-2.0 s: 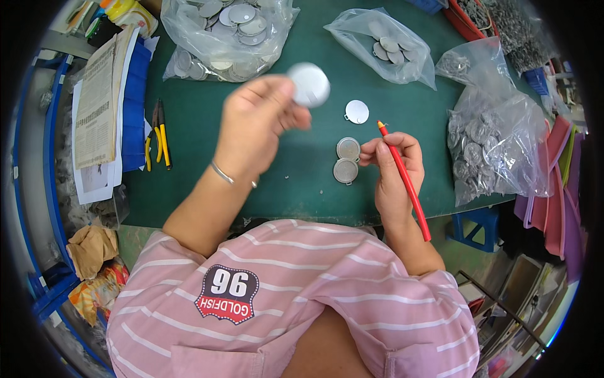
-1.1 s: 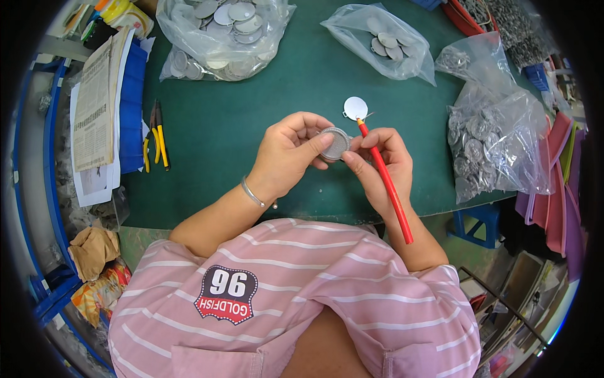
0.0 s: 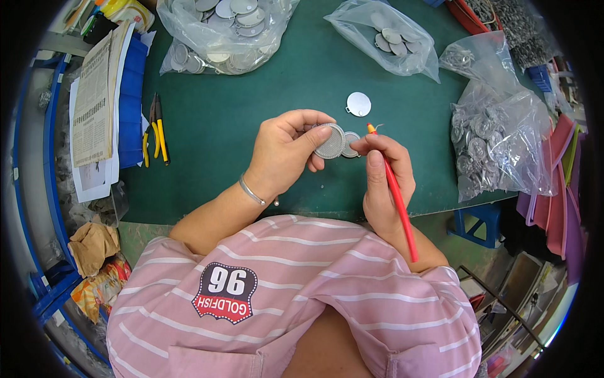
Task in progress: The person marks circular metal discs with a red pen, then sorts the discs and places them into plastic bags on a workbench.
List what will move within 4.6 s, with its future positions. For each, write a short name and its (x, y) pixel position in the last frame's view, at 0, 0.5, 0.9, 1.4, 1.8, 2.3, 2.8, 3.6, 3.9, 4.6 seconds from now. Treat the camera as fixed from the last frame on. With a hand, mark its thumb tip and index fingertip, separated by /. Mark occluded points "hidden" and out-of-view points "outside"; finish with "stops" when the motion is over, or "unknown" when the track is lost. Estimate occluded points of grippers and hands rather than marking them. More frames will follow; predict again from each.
red marking pen: (395, 192) (391, 187) (395, 186) (400, 171) (431, 153) (390, 167) (403, 188) (398, 197) (397, 197) (395, 204)
round metal disc: (328, 141) (341, 143) (347, 148) (350, 135) hidden hidden hidden hidden hidden hidden
round metal disc: (350, 145) hidden hidden hidden (354, 145) (345, 122) (335, 129) stops
left hand: (327, 128)/(332, 123) (328, 127)/(337, 122) (328, 130)/(329, 137) (322, 124)/(323, 134) (350, 157)/(350, 133) (341, 124)/(337, 116) (332, 122)/(329, 121) (334, 128)/(332, 125) (330, 125)/(330, 124) (332, 124)/(328, 123)
right hand: (365, 155)/(371, 141) (352, 155)/(365, 139) (365, 150)/(373, 139) (369, 131)/(377, 123) (407, 109)/(407, 103) (354, 135)/(367, 122) (380, 141)/(383, 123) (370, 161)/(373, 162) (362, 163)/(366, 165) (363, 168)/(369, 167)

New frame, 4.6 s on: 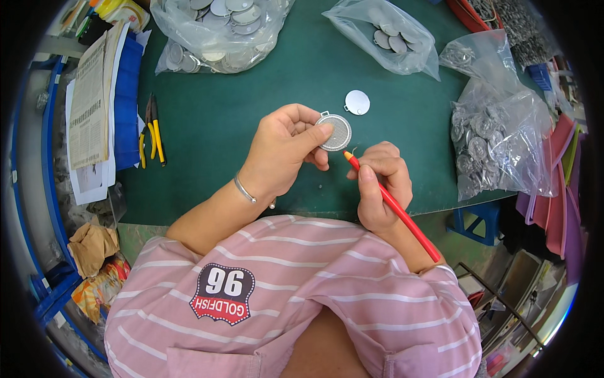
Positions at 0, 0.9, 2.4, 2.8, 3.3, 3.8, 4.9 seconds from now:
red marking pen: (394, 205) (384, 208) (409, 159) (362, 130) (363, 160) (410, 194) (397, 206)
round metal disc: (334, 132) (331, 132) (304, 65) hidden hidden hidden hidden
round metal disc: (357, 102) (357, 102) (357, 102) (361, 96) (332, 124) (327, 125) (330, 130)
left hand: (329, 125)/(325, 123) (327, 123)/(319, 122) (279, 80)/(291, 76) (308, 95)/(310, 85) (330, 123)/(328, 117) (326, 117)/(325, 114) (330, 121)/(330, 118)
right hand: (361, 168)/(367, 168) (345, 174)/(351, 174) (382, 117)/(383, 111) (360, 104)/(368, 96) (355, 124)/(372, 122) (379, 157)/(376, 146) (355, 165)/(362, 168)

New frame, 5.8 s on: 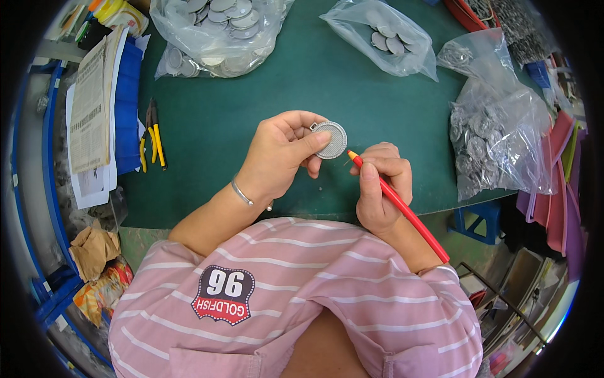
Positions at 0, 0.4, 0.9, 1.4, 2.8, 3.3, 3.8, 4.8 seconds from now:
red marking pen: (400, 205) (401, 202) (411, 197) (379, 187) (455, 30) (512, 160) (526, 239) (418, 95)
clear plastic bag for embossed medallions: (494, 141) (494, 141) (494, 141) (494, 141) (494, 141) (479, 142) (469, 168) (327, 109)
small clear bag with a few discs: (384, 37) (384, 37) (384, 37) (384, 37) (416, 11) (436, 45) (436, 45) (425, 43)
heap of embossed metal medallions: (478, 146) (478, 146) (478, 146) (478, 146) (478, 146) (469, 143) (458, 167) (375, 184)
left hand: (327, 132)/(329, 125) (330, 136)/(331, 128) (331, 141)/(334, 131) (326, 126)/(331, 129) (305, 123)/(307, 115) (329, 153)/(329, 144) (359, 322)/(366, 298) outside
right hand: (360, 165)/(368, 165) (360, 164)/(367, 164) (374, 160)/(376, 162) (346, 153)/(355, 136) (455, 19)/(462, 20) (524, 141)/(538, 153) (526, 166)/(536, 189) (407, 65)/(408, 53)

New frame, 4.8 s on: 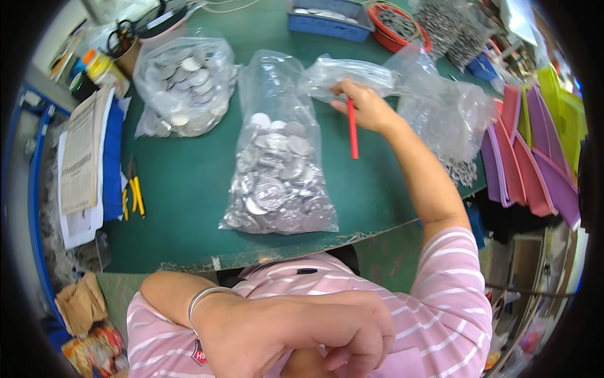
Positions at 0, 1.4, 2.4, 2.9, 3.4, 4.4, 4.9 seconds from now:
red marking pen: (352, 126) (338, 125) stops
clear plastic bag for embossed medallions: (277, 156) (270, 147) (271, 152) (267, 145) (254, 109) (183, 167) (266, 119)
heap of embossed metal medallions: (277, 178) (271, 170) (276, 170) (265, 126) (247, 145) stops
left hand: outside (158, 44)/(179, 35) (236, 224)/(226, 229) (170, 198)/(168, 206) (86, 127)/(89, 154) (83, 249)/(91, 254) (198, 245)/(157, 196)
right hand: (338, 102)/(337, 92) (316, 202)/(334, 149) (337, 188)/(340, 207) (396, 145)/(399, 182) (457, 110)/(429, 129) (238, 165)/(222, 150) (270, 183)/(262, 179)

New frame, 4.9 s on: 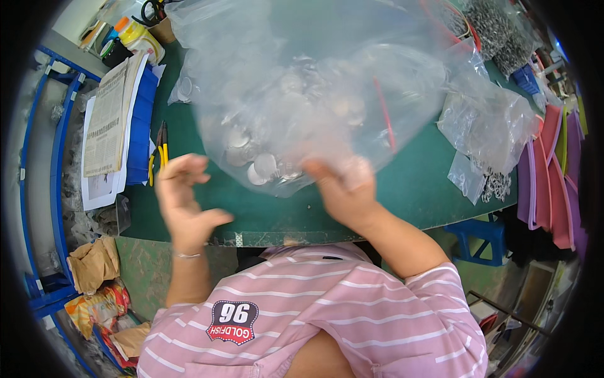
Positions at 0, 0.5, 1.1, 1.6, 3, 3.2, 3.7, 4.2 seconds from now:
clear plastic bag for embossed medallions: (316, 94) (491, 5) (345, 27) (378, 48) stops
silver medallion with embossed face: hidden (326, 163) (326, 163) (327, 164) (307, 189) stops
left hand: (224, 219)/(186, 162) (276, 197)/(265, 156) (273, 192)/(264, 159) (252, 178)/(250, 166) (300, 190)/(300, 172) (297, 188)/(300, 173) (288, 194)/(299, 172) (291, 194)/(299, 172)
right hand: (312, 162)/(304, 157) (492, 39)/(487, 22) (406, 37)/(391, 21) (341, 168)/(345, 160) (315, 202)/(313, 171) stops

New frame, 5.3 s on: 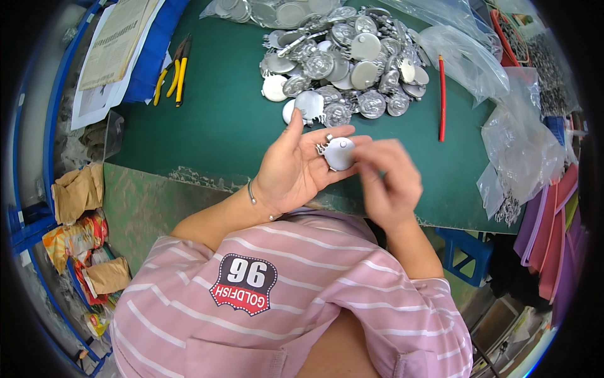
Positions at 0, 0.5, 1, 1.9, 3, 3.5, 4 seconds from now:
silver medallion with embossed face: (340, 153) (324, 153) (285, 140) (318, 168) stops
silver medallion with embossed face: (337, 115) (334, 122) (331, 129) (351, 161) (352, 165) stops
left hand: (293, 108)/(353, 129) (267, 104)/(342, 123) (285, 122)/(297, 119) (336, 156)/(342, 150) (334, 159)/(342, 154) unknown
right hand: (362, 160)/(360, 149) (355, 147)/(349, 124) (333, 146)/(341, 120) (374, 163)/(372, 149) (368, 174)/(362, 157) (370, 173)/(362, 158) unknown

